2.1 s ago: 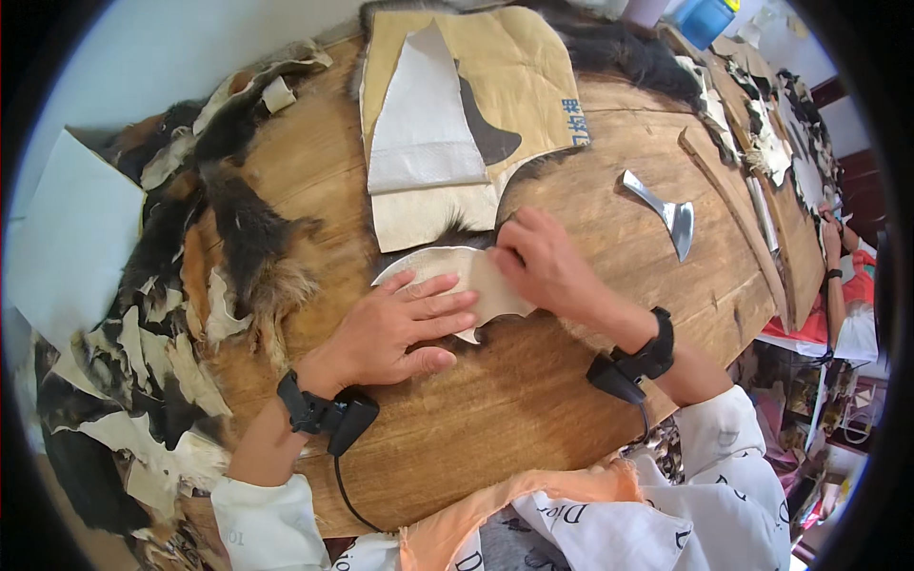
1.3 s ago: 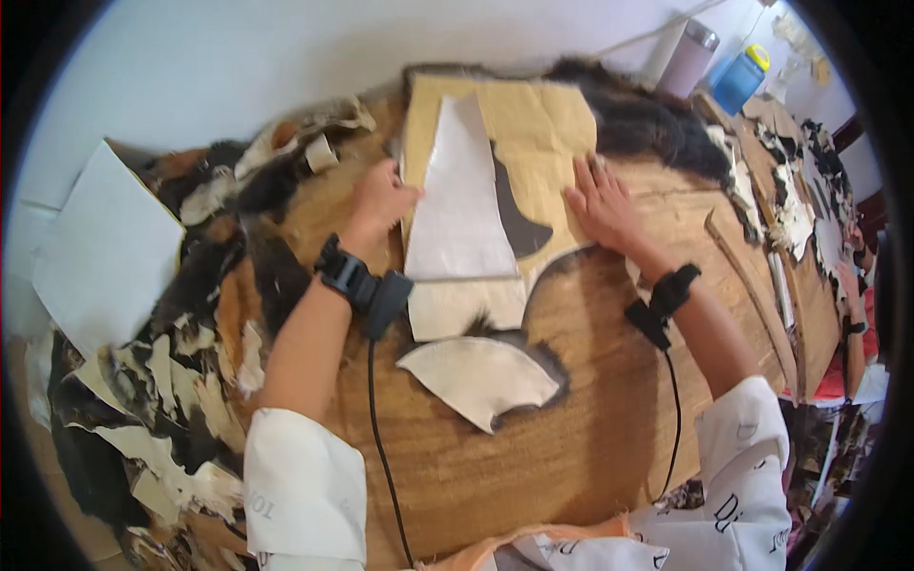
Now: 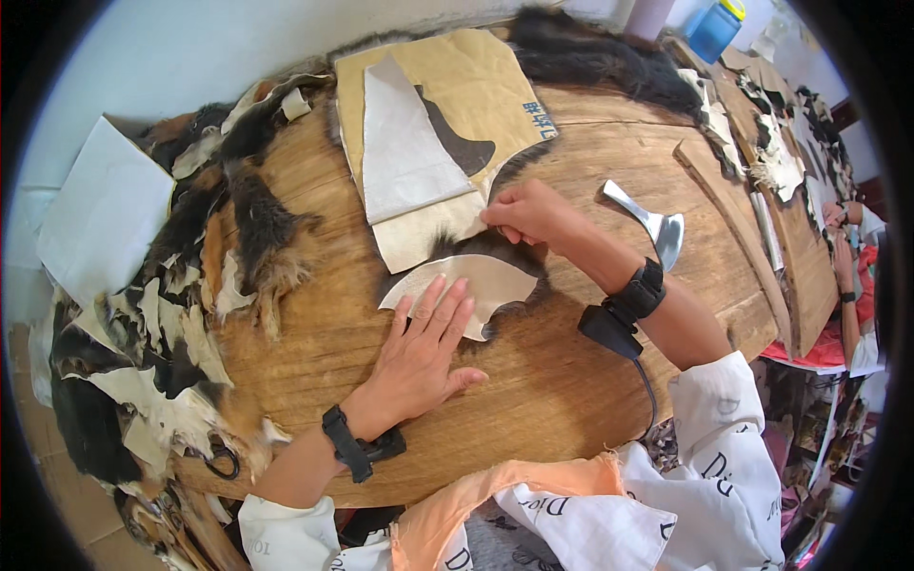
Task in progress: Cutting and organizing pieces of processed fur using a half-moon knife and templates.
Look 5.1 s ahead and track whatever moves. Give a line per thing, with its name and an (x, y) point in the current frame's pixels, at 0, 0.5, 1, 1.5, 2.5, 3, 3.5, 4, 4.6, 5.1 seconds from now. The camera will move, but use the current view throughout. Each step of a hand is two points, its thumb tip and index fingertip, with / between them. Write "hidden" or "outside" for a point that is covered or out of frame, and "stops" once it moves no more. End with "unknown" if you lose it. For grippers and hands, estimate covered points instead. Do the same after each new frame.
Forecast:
small curved fur piece: (466, 288) (462, 283) (454, 293) (470, 289) (456, 286) (442, 290) (436, 287) (452, 286) (462, 282) (523, 296)
half-moon knife: (651, 226) (651, 226) (651, 226) (651, 226) (651, 226) (651, 226) (651, 226) (651, 226) (648, 214) (696, 289)
left hand: (482, 378)/(467, 302) (484, 370)/(466, 295) (426, 317)/(413, 262) (458, 360)/(460, 282) (448, 325)/(430, 260) (411, 292)/(402, 295) (402, 287)/(389, 287) (388, 290)/(389, 268) (399, 282)/(401, 270) (474, 327)/(475, 329)
right hand: (484, 214)/(500, 231) (482, 222)/(470, 209) (472, 261)/(454, 244) (505, 240)/(512, 238) (496, 238)/(501, 205) (448, 289)/(470, 223) (447, 290)/(465, 223) (508, 240)/(515, 192) (634, 209)/(635, 191) (721, 240)/(697, 227)

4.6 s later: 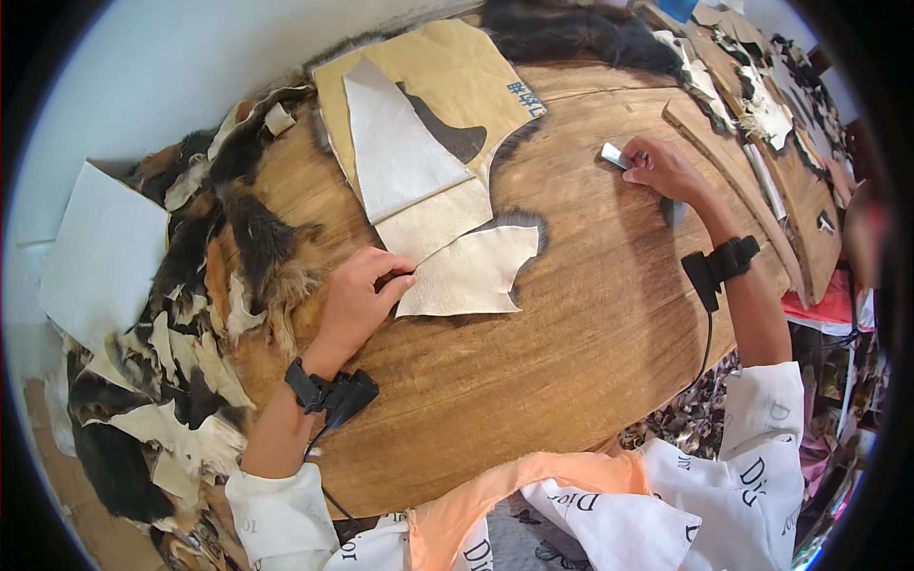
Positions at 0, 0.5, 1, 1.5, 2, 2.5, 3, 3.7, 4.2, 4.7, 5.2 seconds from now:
small curved fur piece: (471, 270) (534, 275) (541, 255) (542, 253) (539, 264) (541, 255) (534, 244) (525, 252) (524, 259) (544, 263) (545, 263)
half-moon knife: (646, 177) (706, 243) (558, 317) (557, 318) (554, 343) (563, 314) (563, 294) (562, 269) (571, 256) (698, 231) (709, 218)
thin dark fur strip: hidden hidden hidden hidden hidden hidden hidden (478, 243) (486, 170) (616, 304) (671, 381)
left hand: (408, 279)/(408, 267) (490, 313)/(491, 315) (493, 317)/(494, 320) (497, 319)/(496, 324) (496, 322)/(493, 325) (494, 301)/(492, 312) (496, 306)/(495, 297) (470, 229)/(474, 225) (442, 136)/(445, 135) (558, 307)/(575, 292) (542, 308)/(536, 287)
right hand: (631, 175)/(630, 156) (723, 192)/(697, 182) (534, 300)/(525, 288) (519, 302)/(523, 289) (517, 336)/(521, 325) (524, 306)/(525, 299) (525, 300)/(526, 298) (526, 265)/(528, 259) (542, 246)/(529, 241) (679, 232)/(684, 228) (721, 200)/(720, 189)

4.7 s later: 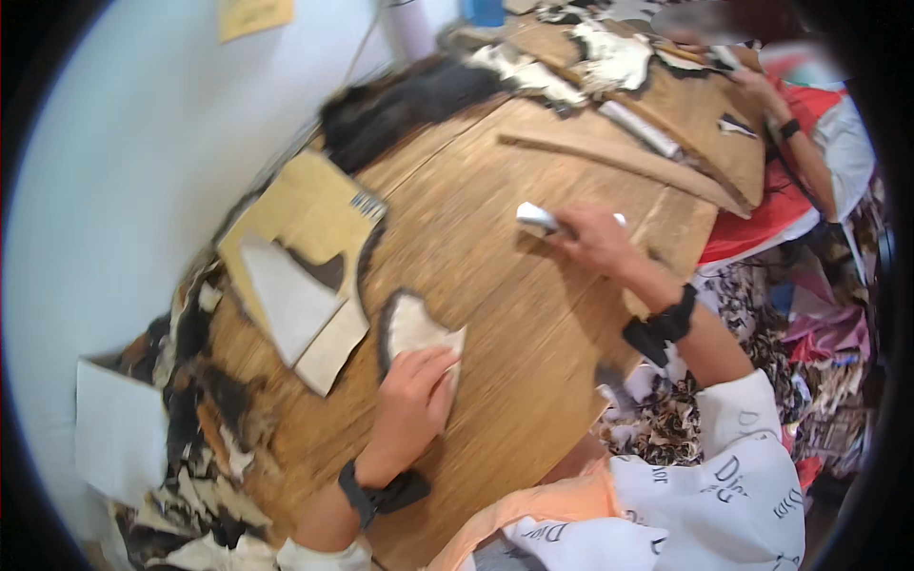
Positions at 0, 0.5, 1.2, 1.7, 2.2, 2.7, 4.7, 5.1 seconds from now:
small curved fur piece: (420, 345) (414, 348) (424, 357) (389, 379) (365, 405) (384, 368) stops
half-moon knife: (568, 228) (573, 208) stops
thin dark fur strip: (470, 362) (597, 388) (597, 388) (597, 388) (597, 388) (597, 388) hidden hidden
needle with white thread: hidden hidden hidden hidden (405, 330) (419, 288) (356, 323) (358, 318)
left hand: (444, 377)/(453, 358) (430, 384)/(423, 368) (429, 420)/(436, 429) (331, 404)/(330, 405) (432, 462)/(399, 405) (430, 443)/(390, 386) (359, 356)/(354, 345) (356, 355)/(352, 345)
right hand: (555, 239)/(560, 231) (593, 176)/(588, 166) (625, 121)/(611, 111) (446, 219)/(432, 213) (359, 383)/(353, 381) (429, 273)/(416, 274) (367, 331)/(359, 327) (362, 300)/(358, 299)

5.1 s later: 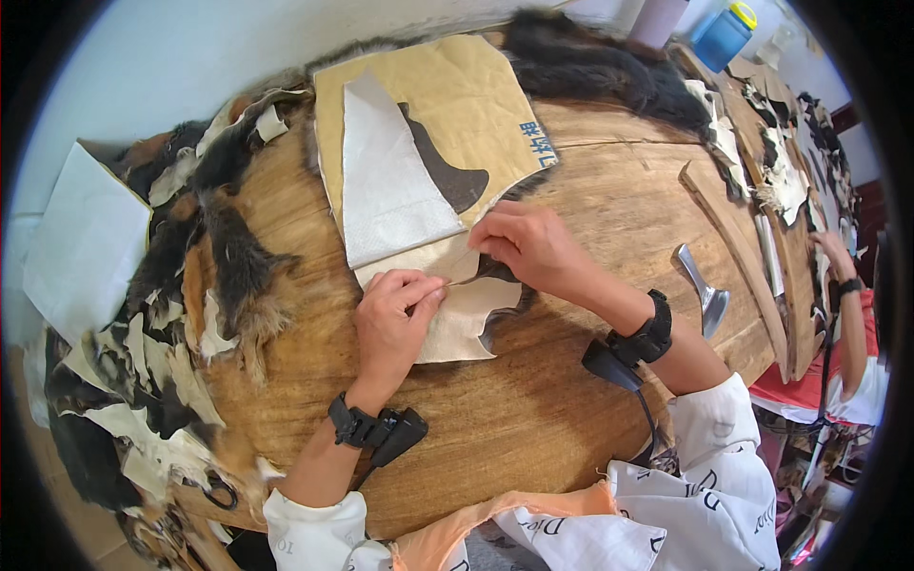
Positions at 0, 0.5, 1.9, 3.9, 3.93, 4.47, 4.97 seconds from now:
needle with white thread: (468, 257) (463, 277) (455, 286) (461, 286) (462, 284) (493, 372) (468, 306)
right hand: (486, 241)/(481, 237) (480, 261)/(478, 260) (465, 282)/(458, 254) (477, 307)/(484, 304) (477, 306)/(485, 302) (496, 378)/(500, 368) (489, 320)/(497, 315)

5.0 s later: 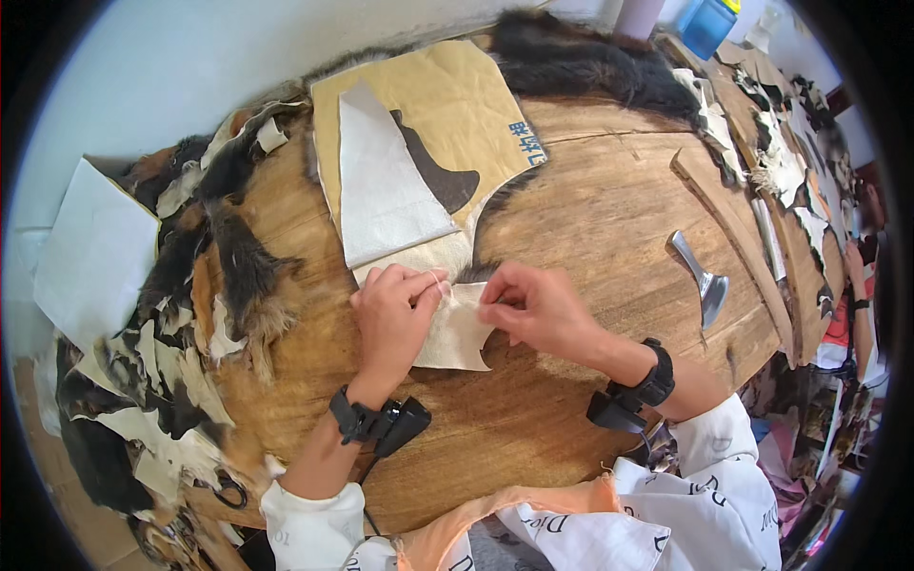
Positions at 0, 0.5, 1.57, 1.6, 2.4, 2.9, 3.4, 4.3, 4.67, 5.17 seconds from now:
small curved fur piece: (457, 328) (468, 331) (437, 338) (436, 338) (437, 334) (436, 333) (444, 345) (427, 329) (442, 320) (437, 347)
needle with white thread: (463, 301) (536, 304) (400, 305) (399, 305) (400, 290) (402, 305) (406, 312) (418, 341) (405, 348) (392, 329)
left hand: (442, 290)/(440, 277) (481, 298)/(482, 288) (398, 334)/(384, 302) (397, 334)/(384, 303) (390, 328)/(390, 310) (391, 321)/(395, 312) (384, 320)/(391, 312) (392, 319)/(392, 311) (395, 332)/(396, 313) (391, 330)/(392, 312)
right hand: (483, 314)/(491, 309) (572, 301)/(563, 287) (425, 309)/(408, 296) (426, 310)/(410, 295) (417, 294)/(412, 284) (415, 296)/(412, 293) (416, 314)/(403, 285) (450, 345)/(443, 343) (447, 374)/(435, 368) (410, 331)/(405, 318)

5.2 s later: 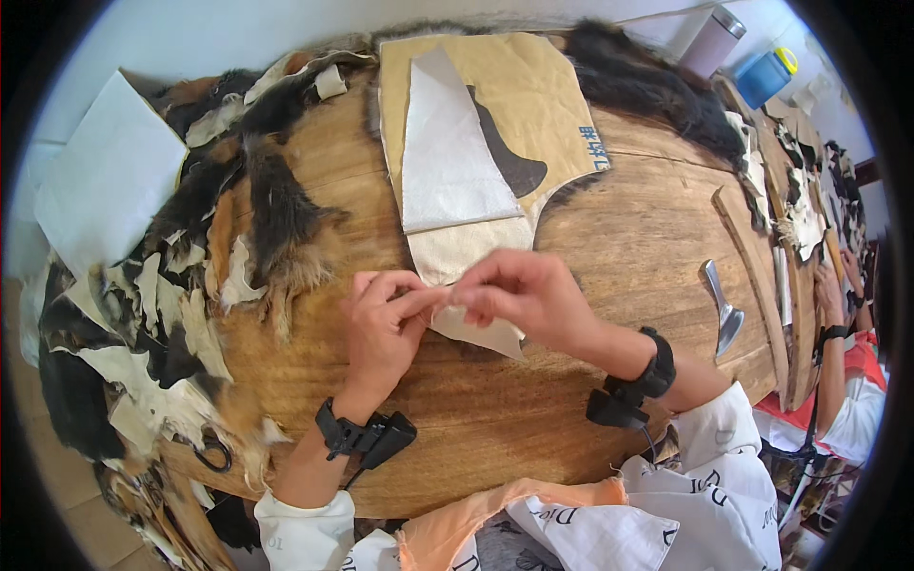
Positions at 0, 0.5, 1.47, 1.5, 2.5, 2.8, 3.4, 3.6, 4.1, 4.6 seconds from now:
small curved fur piece: (480, 327) (473, 321) (479, 322) (479, 322) (472, 319) (468, 311) (470, 322) (474, 317) (497, 310) (504, 306)
needle with white thread: (444, 300) (449, 288) (452, 287) (453, 287) (450, 287) (449, 320) (443, 295) (461, 294) (490, 274) (513, 266)
left hand: (433, 302)/(437, 284) (421, 282)/(427, 269) (415, 306)/(446, 290) (415, 308)/(446, 289) (428, 281)/(427, 273) (431, 282)/(425, 284) (420, 292)/(425, 277) (429, 286)/(429, 283) (469, 289)/(467, 281) (485, 270)/(476, 274)
right hand: (464, 304)/(460, 290) (470, 297)/(476, 295) (469, 287)/(463, 282) (470, 287)/(465, 283) (475, 293)/(469, 289) (497, 320)/(486, 316) (470, 296)/(464, 294) (495, 294)/(487, 289) (515, 271)/(515, 274) (542, 249)/(535, 258)

